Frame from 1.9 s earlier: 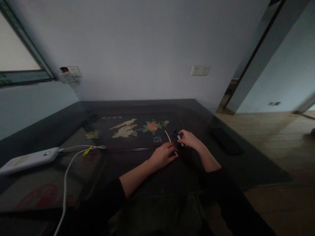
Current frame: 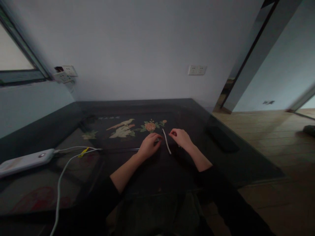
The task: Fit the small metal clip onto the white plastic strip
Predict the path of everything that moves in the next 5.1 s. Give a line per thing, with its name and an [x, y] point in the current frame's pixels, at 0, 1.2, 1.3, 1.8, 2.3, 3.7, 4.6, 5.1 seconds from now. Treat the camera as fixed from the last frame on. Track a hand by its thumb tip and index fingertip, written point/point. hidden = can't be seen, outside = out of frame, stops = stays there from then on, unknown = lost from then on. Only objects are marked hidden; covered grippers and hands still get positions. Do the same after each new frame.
left hand: [160, 141]/[163, 140] [154, 141]/[154, 135] [155, 142]/[154, 136] [155, 145]/[155, 136] [155, 144]/[155, 136] [155, 143]/[155, 135] stops
right hand: [169, 134]/[170, 136] [163, 139]/[163, 137] [164, 139]/[163, 137] [165, 139]/[164, 137] [166, 139]/[165, 137] [161, 135]/[160, 135] [160, 135]/[157, 135] [158, 136]/[158, 136]

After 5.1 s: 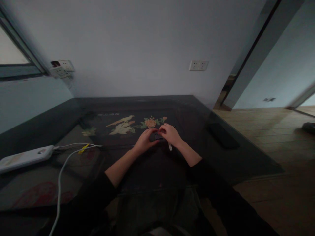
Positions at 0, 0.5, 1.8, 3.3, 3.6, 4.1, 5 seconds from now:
left hand: [158, 141]/[158, 131] [158, 141]/[158, 131] [159, 139]/[158, 133] [153, 131]/[156, 125] [153, 129]/[155, 126] [156, 135]/[156, 134] [156, 135]/[155, 136]
right hand: [159, 133]/[159, 133] [159, 132]/[159, 133] [156, 134]/[158, 136] [156, 129]/[157, 130] [157, 130]/[158, 131] [157, 133]/[157, 134] [158, 144]/[158, 134]

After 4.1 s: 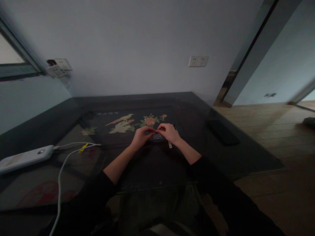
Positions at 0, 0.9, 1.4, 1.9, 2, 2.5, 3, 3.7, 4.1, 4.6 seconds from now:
small clear case with metal clips: [157, 136] [158, 136] [158, 135] [156, 133] [154, 131] [154, 131] [153, 130] [152, 130] [153, 130] [156, 128]
right hand: [156, 131]/[157, 132] [158, 142]/[158, 132] [157, 140]/[157, 131] [156, 137]/[155, 128] [156, 136]/[155, 127] [155, 135]/[154, 127] [155, 136]/[153, 126] [155, 136]/[153, 126] [154, 137]/[153, 127] [157, 133]/[156, 123]

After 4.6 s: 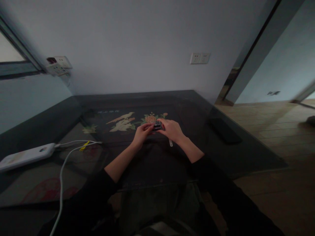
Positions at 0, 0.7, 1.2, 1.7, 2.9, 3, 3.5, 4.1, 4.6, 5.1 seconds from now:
white plastic strip: [170, 142] [170, 142] [170, 142] [170, 142] [170, 142] [170, 142] [168, 133] stops
small clear case with metal clips: [157, 126] [156, 127] [156, 127] [155, 128] [185, 119] [188, 122] [188, 129] stops
left hand: [155, 126]/[155, 125] [154, 127]/[154, 125] [156, 128]/[155, 127] [157, 129]/[155, 131] [162, 135]/[163, 132] [164, 136]/[166, 132] [176, 147]/[176, 135] [174, 145]/[173, 134] stops
right hand: [158, 131]/[157, 121] [155, 132]/[155, 122] [156, 132]/[155, 123] [156, 134]/[153, 123] [183, 124]/[182, 117] [187, 127]/[185, 120] [189, 134]/[185, 127] [177, 127]/[180, 126] [177, 131]/[175, 129] [175, 131]/[175, 129]

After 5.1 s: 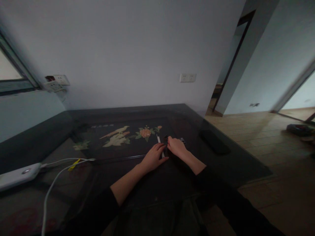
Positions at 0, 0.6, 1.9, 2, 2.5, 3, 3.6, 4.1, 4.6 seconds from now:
left hand: [168, 158]/[167, 147] [168, 158]/[167, 147] [168, 158]/[168, 148] [168, 158]/[168, 148] [168, 158]/[168, 149] [168, 158]/[168, 150] [167, 155]/[167, 147] [154, 146]/[158, 138] [154, 153]/[162, 148]
right hand: [169, 144]/[169, 142] [169, 144]/[169, 141] [178, 144]/[177, 137] [175, 141]/[176, 137] [168, 145]/[172, 145] [169, 145]/[172, 146] [168, 142]/[172, 143] [150, 157]/[146, 139] [142, 172]/[136, 150]

